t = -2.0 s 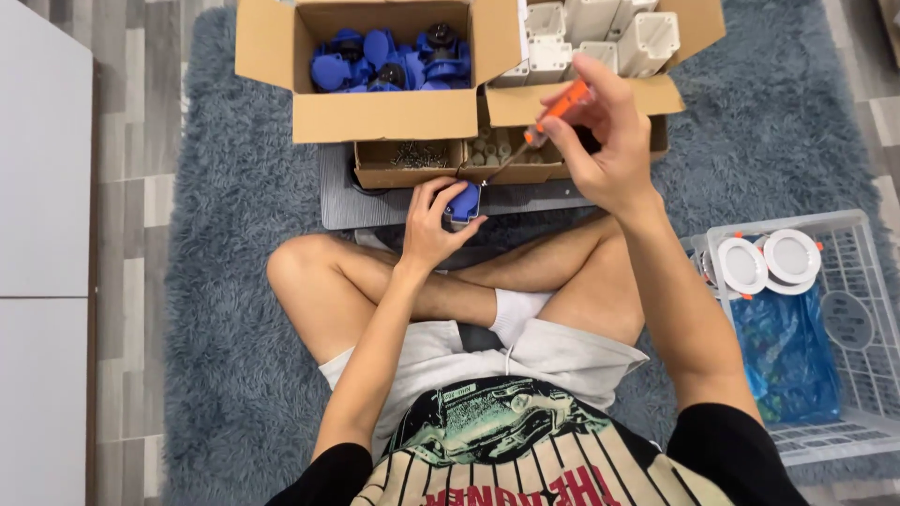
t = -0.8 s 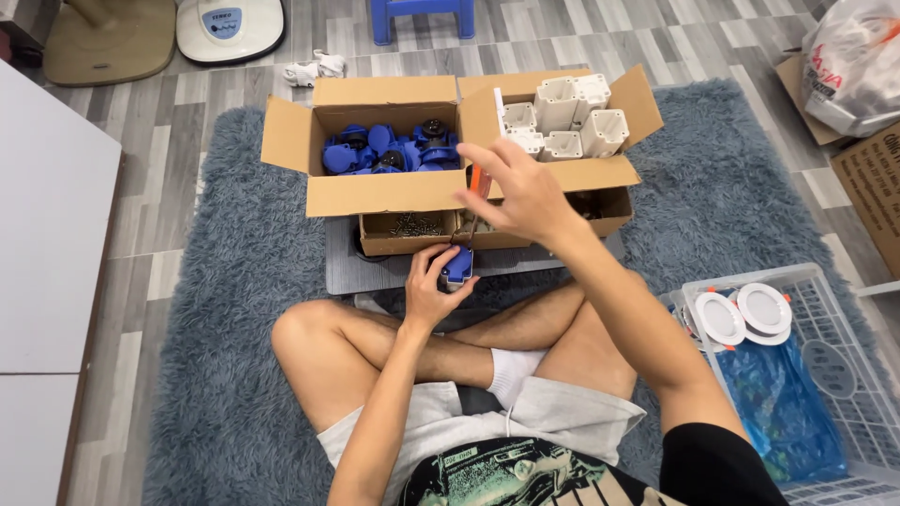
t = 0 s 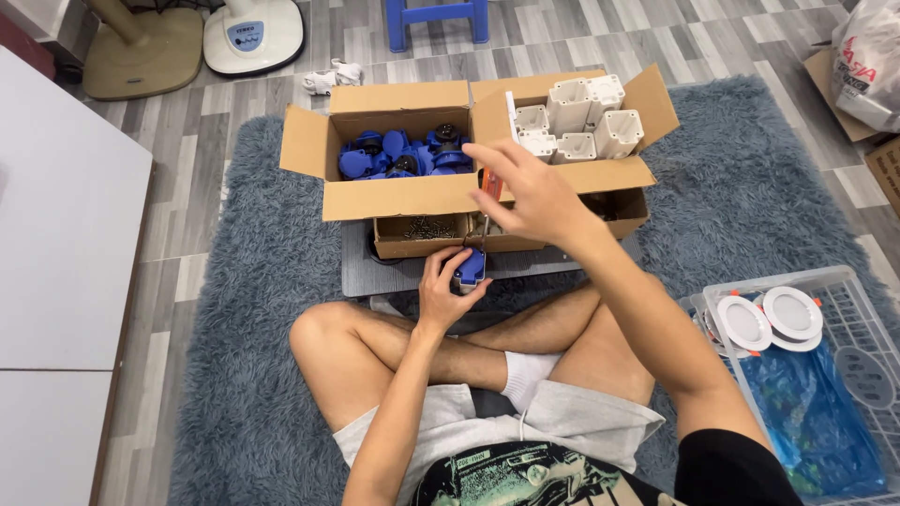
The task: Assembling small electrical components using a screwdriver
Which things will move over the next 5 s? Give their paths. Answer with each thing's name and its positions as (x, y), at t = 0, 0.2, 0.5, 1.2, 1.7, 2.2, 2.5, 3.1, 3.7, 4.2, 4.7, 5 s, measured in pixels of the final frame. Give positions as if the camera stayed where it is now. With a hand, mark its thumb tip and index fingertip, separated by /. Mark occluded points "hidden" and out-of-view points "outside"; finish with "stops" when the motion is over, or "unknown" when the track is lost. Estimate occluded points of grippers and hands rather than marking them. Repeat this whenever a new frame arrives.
right hand: (474, 193)/(461, 146) (497, 203)/(465, 152) (472, 195)/(466, 149) (475, 196)/(470, 152) (500, 203)/(467, 162) (466, 196)/(474, 160) (497, 210)/(467, 168) (499, 209)/(467, 157) (487, 200)/(473, 155) (478, 198)/(474, 156) (495, 194)/(473, 142) (486, 201)/(490, 158)

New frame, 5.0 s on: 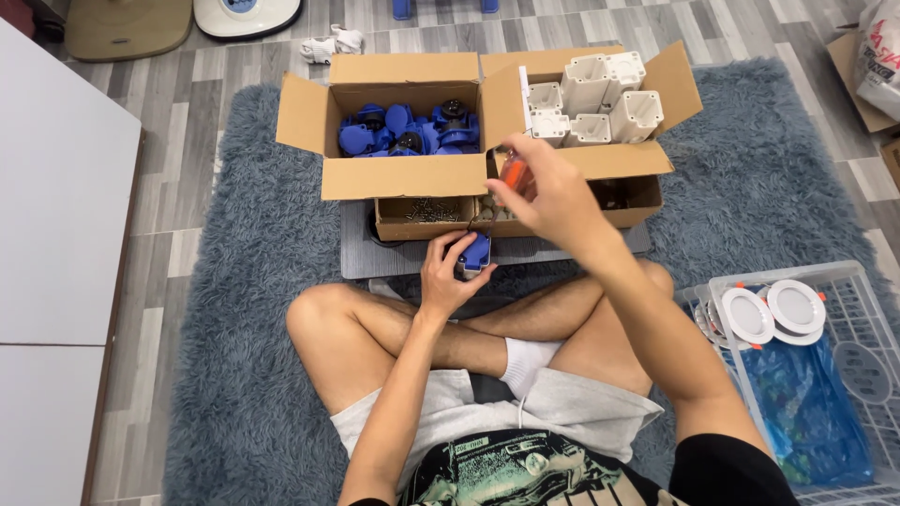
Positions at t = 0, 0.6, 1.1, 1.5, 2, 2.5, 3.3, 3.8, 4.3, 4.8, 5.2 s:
orange-handled screwdriver: (509, 180) (535, 183) (495, 196) (524, 196) (581, 261) (572, 301) (568, 318) (561, 326) (554, 315) (562, 224) (546, 205)
left hand: (492, 264)/(475, 235) (492, 265)/(475, 232) (490, 259)/(465, 233) (492, 267)/(459, 239) (456, 289)/(447, 264) (466, 323)/(461, 302) (456, 342)/(462, 335) (462, 370)/(463, 363) (500, 374)/(499, 356) (481, 273)/(470, 241) (489, 262)/(476, 242)
right hand: (496, 184)/(503, 138) (546, 176)/(575, 137) (486, 201)/(507, 181) (520, 198)/(545, 179) (629, 262)/(648, 252) (615, 299)/(630, 283) (605, 311)/(620, 288) (589, 323)/(604, 288) (561, 317)/(571, 268) (578, 222)/(612, 177) (560, 199)/(587, 157)

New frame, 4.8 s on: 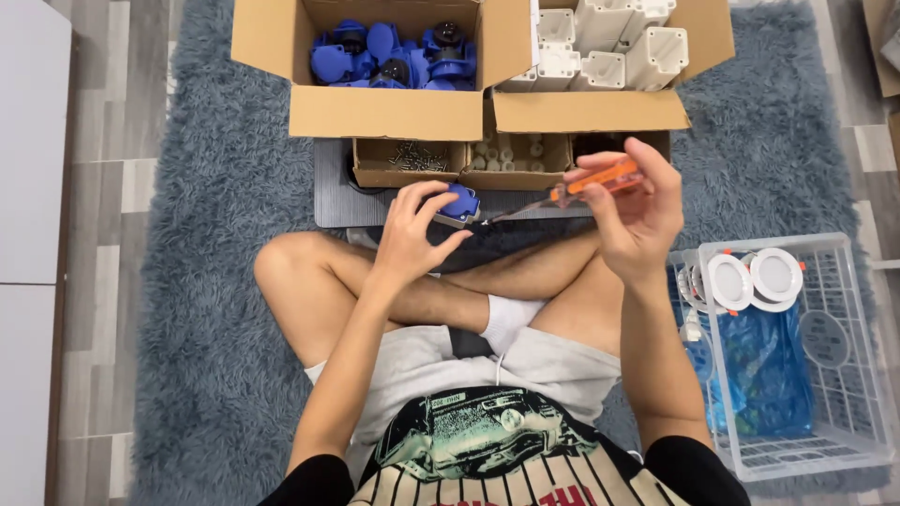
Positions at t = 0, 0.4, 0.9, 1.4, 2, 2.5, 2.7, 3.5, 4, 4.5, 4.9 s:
orange-handled screwdriver: (570, 190) (553, 166) (526, 149) (502, 136) (498, 146) (500, 145) (502, 155) (506, 151) stops
right hand: (588, 187)/(637, 137) (570, 159)/(611, 110) (528, 147)/(549, 93) (483, 138)/(488, 74) (492, 160)/(473, 91) (485, 151)/(469, 85) (505, 157)/(478, 104) (511, 158)/(478, 89) (475, 142)/(485, 99) (506, 169)/(492, 100) (476, 148)/(487, 95)

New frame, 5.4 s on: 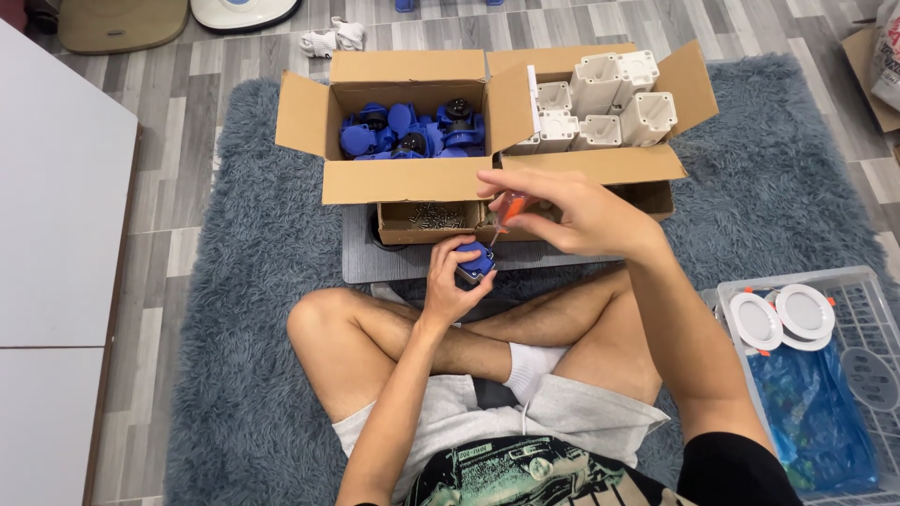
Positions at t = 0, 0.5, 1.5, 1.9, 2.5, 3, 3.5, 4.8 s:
orange-handled screwdriver: (508, 214) (508, 212) (505, 216) (503, 221) (506, 213) (508, 213) (505, 214) (541, 280)
right hand: (513, 215)/(480, 172) (473, 208)/(474, 163) (477, 209)/(476, 173) (508, 226)/(475, 200) (514, 216)/(482, 159) (485, 208)/(481, 173) (504, 223)/(485, 178) (534, 279)/(544, 230)

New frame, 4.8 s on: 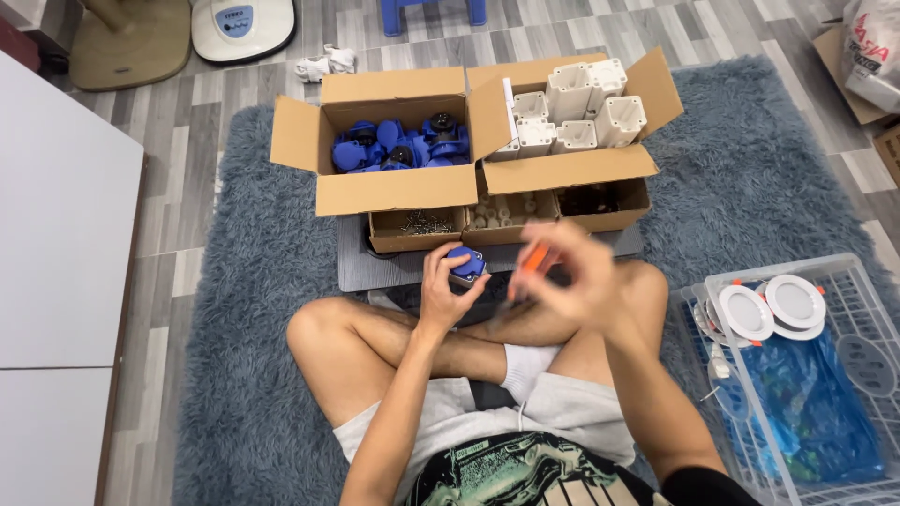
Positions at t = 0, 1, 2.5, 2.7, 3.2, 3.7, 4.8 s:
orange-handled screwdriver: (526, 274) (536, 381) hidden (563, 368) stops
white socket box with blue cap: (465, 267) (490, 350) (500, 378) stops
left hand: (487, 276)/(469, 257) (504, 367)/(479, 328) (497, 404)/(490, 351) (497, 405)/(489, 355) (481, 381)/(488, 349) (488, 394)/(485, 354) (494, 394)/(492, 355)
right hand: (521, 274)/(527, 227) (533, 355)/(531, 345) (520, 392)/(510, 358) (513, 401)/(505, 356) (509, 405)/(508, 354) (516, 390)/(510, 341) (510, 390)/(503, 359)

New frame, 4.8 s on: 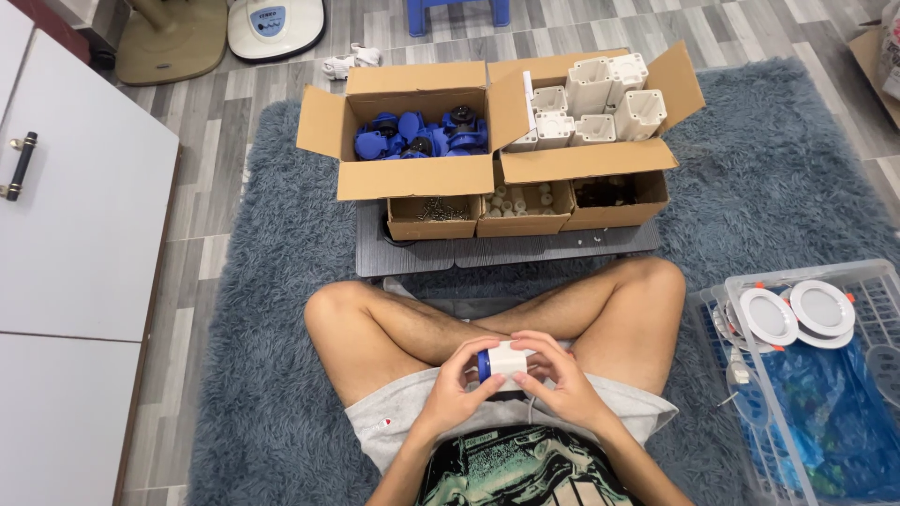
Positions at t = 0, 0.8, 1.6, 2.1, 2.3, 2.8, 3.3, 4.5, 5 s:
white socket box with blue cap: (502, 365) (501, 364) (511, 373) (526, 366) (525, 367) (529, 371) (784, 376) hidden hidden
left hand: (501, 383)/(501, 344) (505, 394)/(492, 338) (491, 379)/(499, 342) (516, 399)/(517, 344) (506, 392)/(517, 349) (516, 394)/(520, 351) (488, 372)/(480, 346) (509, 377)/(505, 355) (504, 354)/(509, 332)
right hand: (517, 380)/(511, 350) (514, 393)/(511, 337) (515, 413)/(509, 343) (528, 392)/(530, 341) (523, 396)/(524, 360) (526, 397)/(525, 353) (769, 383)/(798, 362) (793, 452)/(806, 432) (681, 284)/(687, 297)

